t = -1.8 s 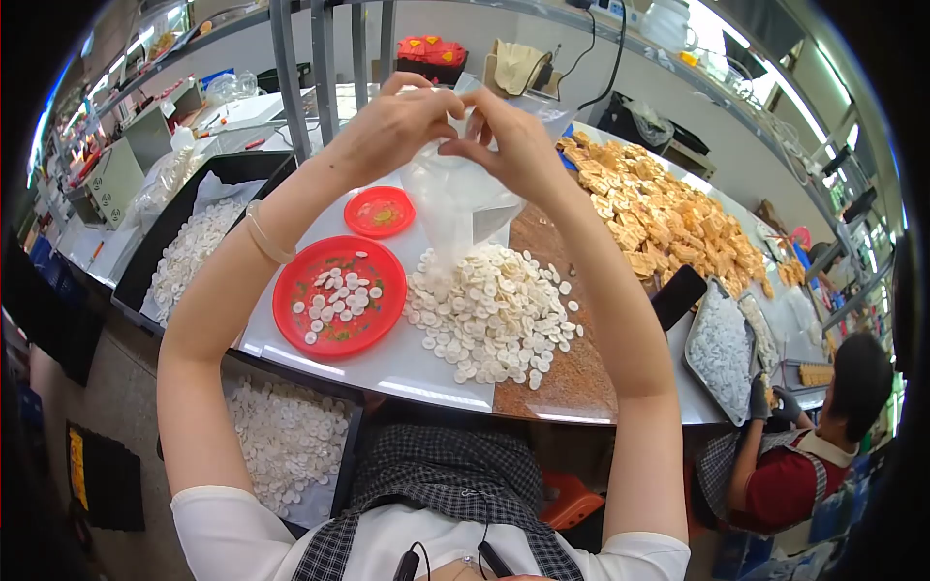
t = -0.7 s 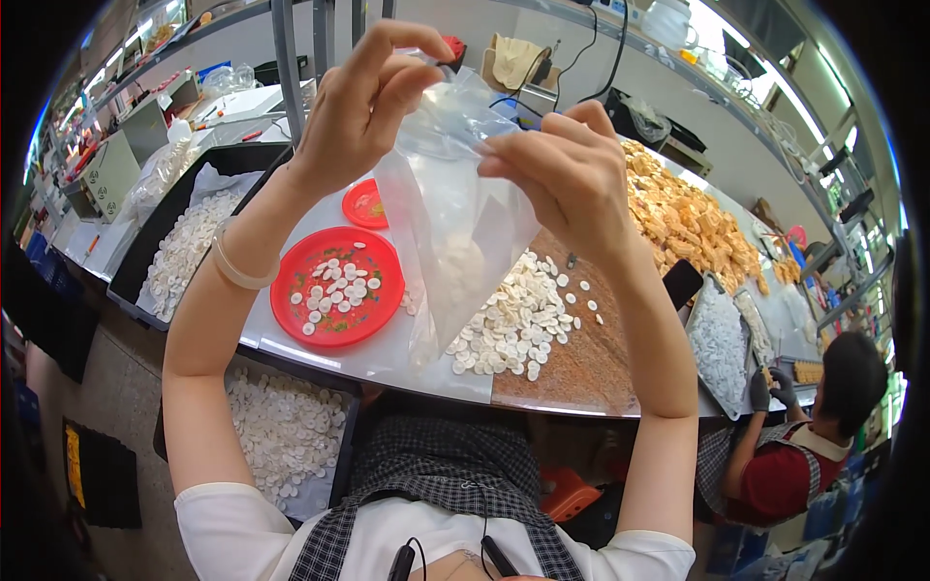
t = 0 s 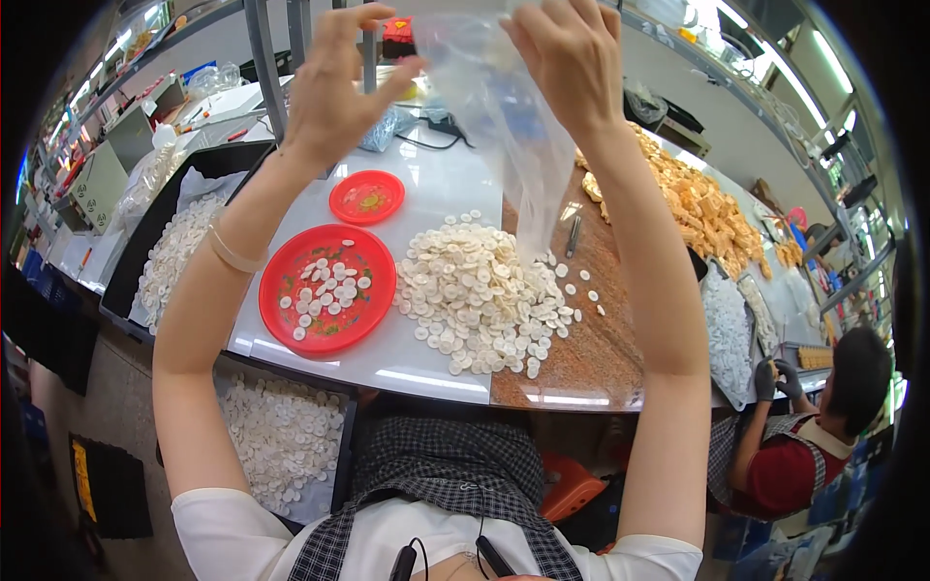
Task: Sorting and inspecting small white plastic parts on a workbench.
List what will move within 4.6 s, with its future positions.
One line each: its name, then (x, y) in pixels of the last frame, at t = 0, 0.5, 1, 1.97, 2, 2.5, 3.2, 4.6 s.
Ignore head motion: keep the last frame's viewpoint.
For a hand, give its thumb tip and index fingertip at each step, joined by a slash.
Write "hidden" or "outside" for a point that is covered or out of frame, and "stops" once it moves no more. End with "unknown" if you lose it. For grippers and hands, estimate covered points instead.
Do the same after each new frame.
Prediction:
clear plastic bag: (506, 116) (334, 104) (337, 116) (386, 215) (386, 215) hidden hidden hidden
white plastic gear: hidden hidden hidden (510, 406) (501, 411) (489, 412) (483, 407) (440, 400)
left hand: (430, 70)/(385, 20) (339, 133)/(337, 134) (325, 150)/(314, 149) (483, 403)/(502, 403) (483, 399)/(507, 401) (471, 400)/(497, 402) (464, 390)/(487, 394) (424, 390)/(450, 389)
right hand: (505, 29)/(523, 27) (390, 115)/(399, 81) (581, 226)/(577, 220) (516, 405)/(540, 364) (504, 415)/(527, 371) (525, 378)/(535, 364) (529, 376)/(544, 364) (465, 387)/(457, 369)

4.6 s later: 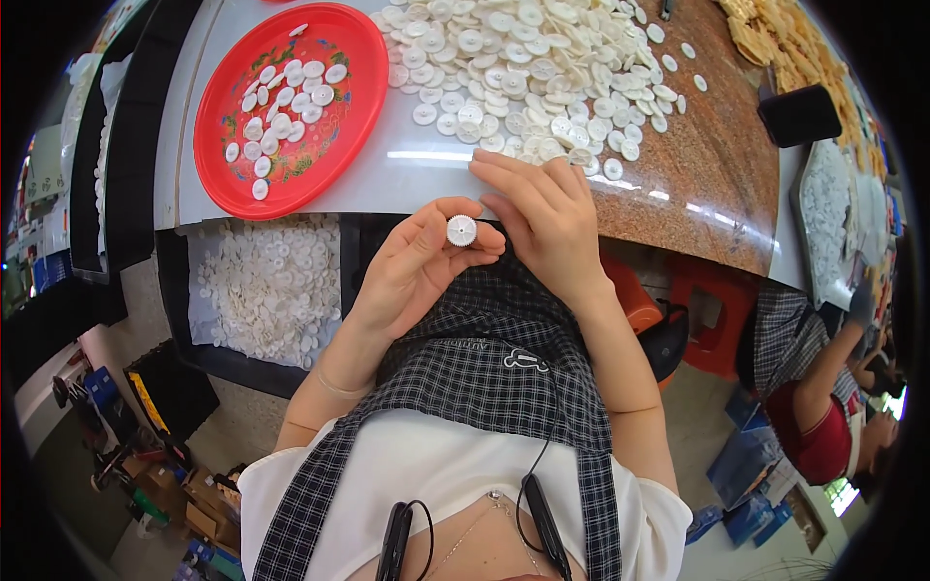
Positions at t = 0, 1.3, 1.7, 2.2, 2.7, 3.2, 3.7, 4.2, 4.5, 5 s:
white plastic gear: (461, 229) (478, 220) (478, 243) hidden hidden hidden hidden hidden hidden hidden
white plastic gear: hidden (530, 173) (521, 175) (490, 229) (469, 228) (466, 252) hidden hidden hidden hidden
white plastic gear: hidden (504, 169) (504, 169) (504, 169) (498, 187) (491, 208) (470, 229) (464, 231) hidden hidden
white plastic gear: hidden (487, 150) (487, 150) (487, 150) (487, 150) (487, 150) (485, 150) (514, 218) (506, 235) (495, 231)
left hand: (431, 218)/(478, 206) (450, 200)/(490, 205) (470, 213)/(491, 235) (452, 212)/(509, 239) (435, 211)/(491, 238) (467, 215)/(495, 212) (453, 238)/(480, 206) (464, 223)/(485, 209) (477, 216)/(507, 236) (474, 212)/(519, 220)
right hand: (503, 197)/(489, 171) (535, 199)/(541, 179) (522, 193)/(536, 165) (492, 253)/(491, 215) (509, 204)/(501, 181) (510, 220)/(519, 214) (497, 208)/(487, 172) (521, 220)/(536, 196) (528, 214)/(542, 189) (550, 181)/(556, 166)

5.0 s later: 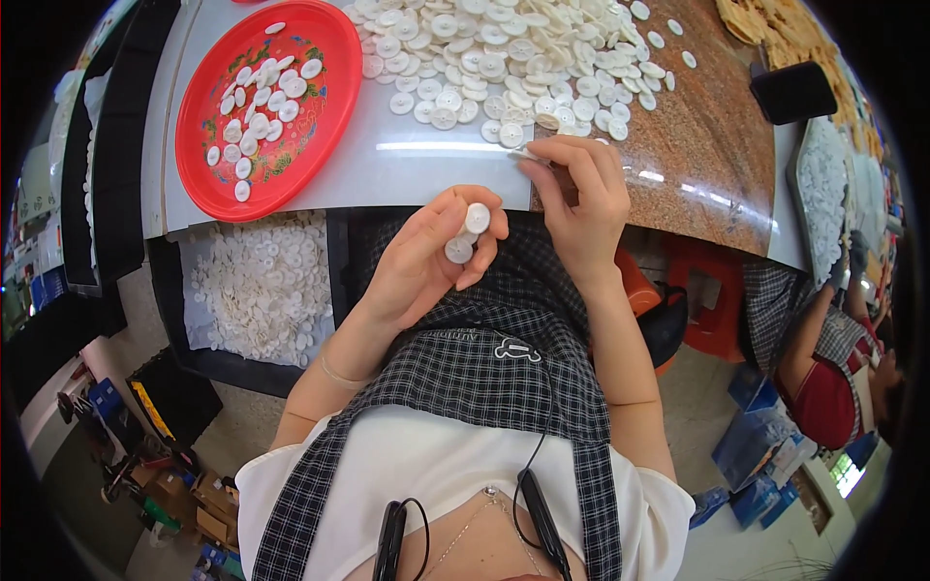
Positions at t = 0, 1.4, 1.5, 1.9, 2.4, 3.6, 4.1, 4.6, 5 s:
bunch of white plastic gears: (459, 248) (465, 242) (468, 241) (461, 225) (456, 223) (457, 222) (462, 257) (455, 232) (446, 259)
left hand: (455, 199)/(503, 205) (462, 201)/(498, 198) (470, 207)/(500, 196) (492, 237)/(502, 196) (487, 238)/(498, 197) (499, 242)/(495, 199) (465, 201)/(521, 224) (424, 176)/(470, 214) (460, 190)/(491, 209)
right hand: (535, 164)/(540, 147) (542, 184)/(552, 168) (540, 187)/(551, 171) (542, 176)/(549, 155) (550, 183)/(559, 176) (532, 169)/(543, 146) (496, 238)/(513, 186) (521, 198)/(530, 180) (521, 225)/(531, 208)

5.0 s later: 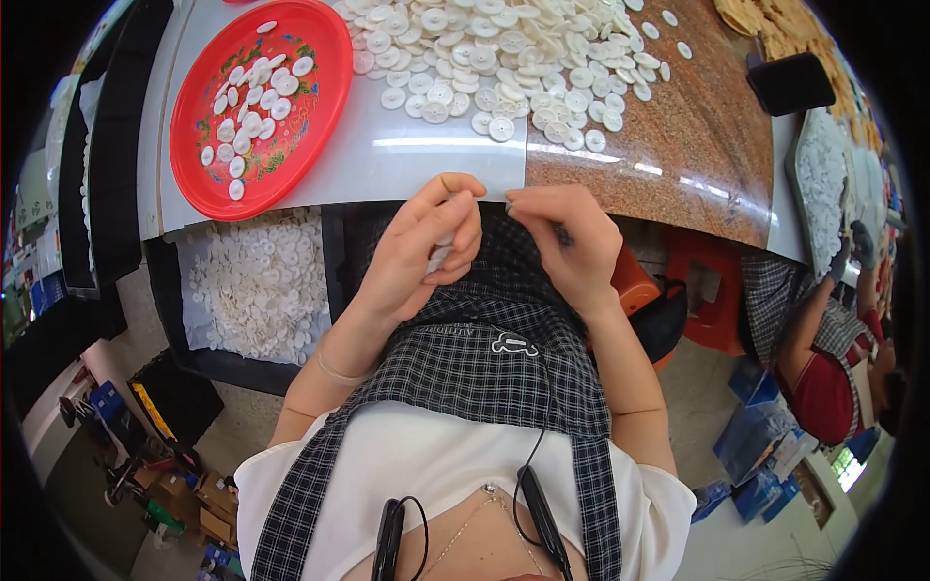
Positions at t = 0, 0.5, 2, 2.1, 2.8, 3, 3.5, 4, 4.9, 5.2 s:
bunch of white plastic gears: (440, 253) (456, 248) (446, 241) (444, 241) (458, 248) (453, 244) (366, 185) (424, 240) (405, 214) (399, 210)
left hand: (453, 183)/(486, 202) (451, 186)/(505, 221) (443, 183)/(485, 218) (443, 188)/(481, 218) (451, 184)/(510, 225) (445, 182)/(504, 224) (338, 136)/(400, 132) (416, 172)/(469, 185) (429, 227)/(441, 208) (421, 213)/(434, 200)
right hand: (516, 218)/(526, 200) (515, 163)/(510, 143) (493, 188)/(490, 152) (497, 193)/(492, 159) (502, 184)/(513, 153) (508, 145)/(507, 123) (527, 155)/(529, 144) (470, 217)/(496, 200) (464, 172)/(450, 146) (487, 164)/(492, 154)

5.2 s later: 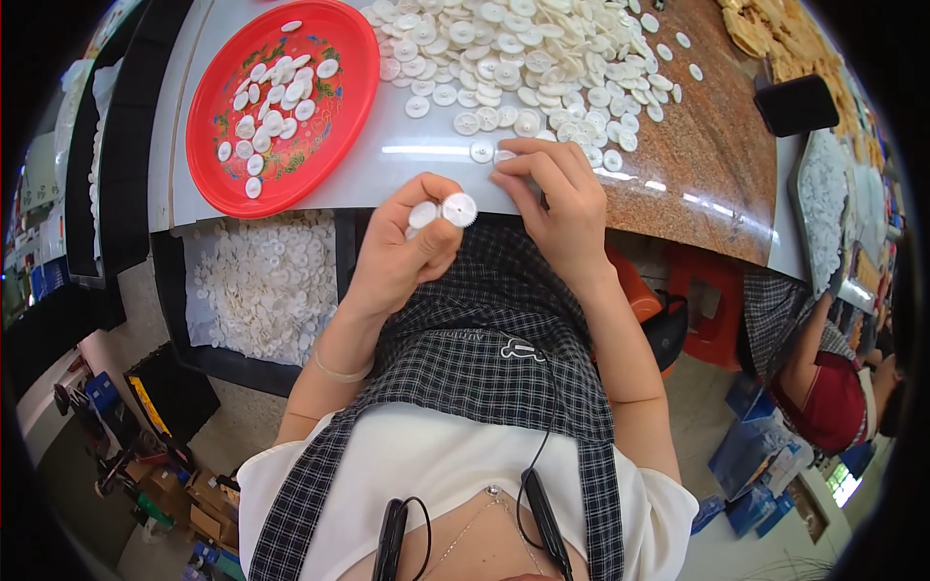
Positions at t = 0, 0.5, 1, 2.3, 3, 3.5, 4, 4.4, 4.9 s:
bunch of white plastic gears: (423, 218) (453, 242) (457, 248) (483, 257) (482, 256) (482, 260) (466, 260) hidden hidden
left hand: (446, 223)/(455, 210) (469, 213)/(476, 205) (437, 179)/(501, 217) (478, 215)/(526, 244) (489, 205)/(516, 237) (475, 193)/(523, 251) (454, 194)/(504, 244) (255, 262)/(272, 259) (413, 222)/(451, 195)
right hand: (506, 178)/(512, 168) (512, 186)/(524, 154) (503, 193)/(491, 160) (531, 193)/(536, 174) (543, 200)/(566, 178) (530, 152)/(531, 131) (524, 153)/(530, 148) (531, 145)/(537, 131) (455, 234)/(450, 221)

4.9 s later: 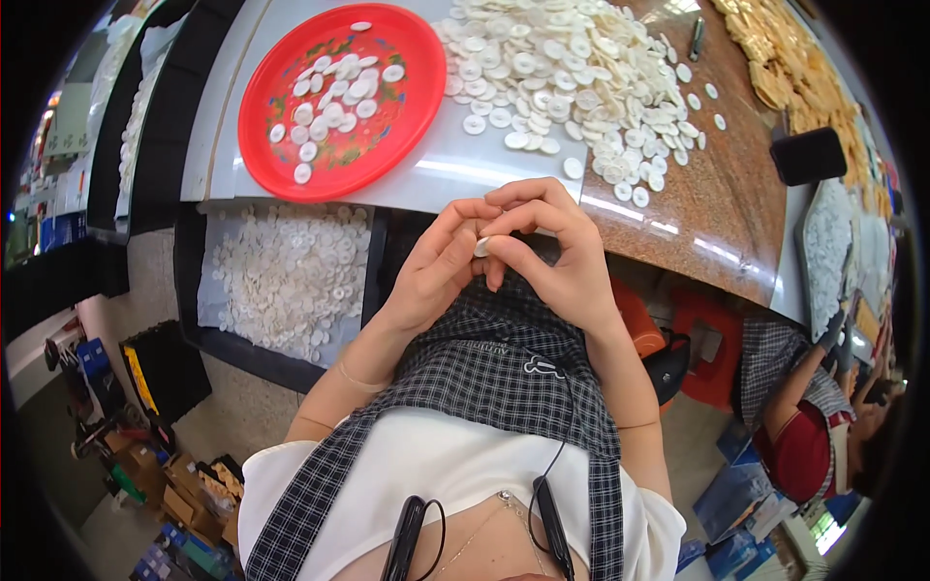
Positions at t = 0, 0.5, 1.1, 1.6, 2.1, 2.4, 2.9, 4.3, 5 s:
white plastic gear: (482, 247) (474, 215) (485, 213) hidden hidden hidden hidden hidden hidden
white plastic gear: hidden hidden (530, 224) (524, 232) (514, 223) (510, 221) (500, 225) (479, 221) hidden
white plastic gear: hidden hidden hidden hidden (537, 211) (544, 216) (556, 223) (498, 218) hidden
left hand: (463, 227)/(496, 209) (441, 192)/(487, 203) (458, 189)/(506, 200) (504, 210)/(535, 213) (495, 200)/(536, 194) (485, 198)/(529, 196) (481, 194)/(521, 208) (502, 241)/(505, 212) (517, 233)/(515, 238)
right hand: (499, 244)/(496, 231) (504, 189)/(490, 152) (537, 237)/(547, 220) (561, 222)/(573, 198) (553, 246)/(561, 222) (537, 239)/(538, 221) (548, 237)/(559, 210) (538, 240)/(542, 219) (551, 240)/(561, 212)

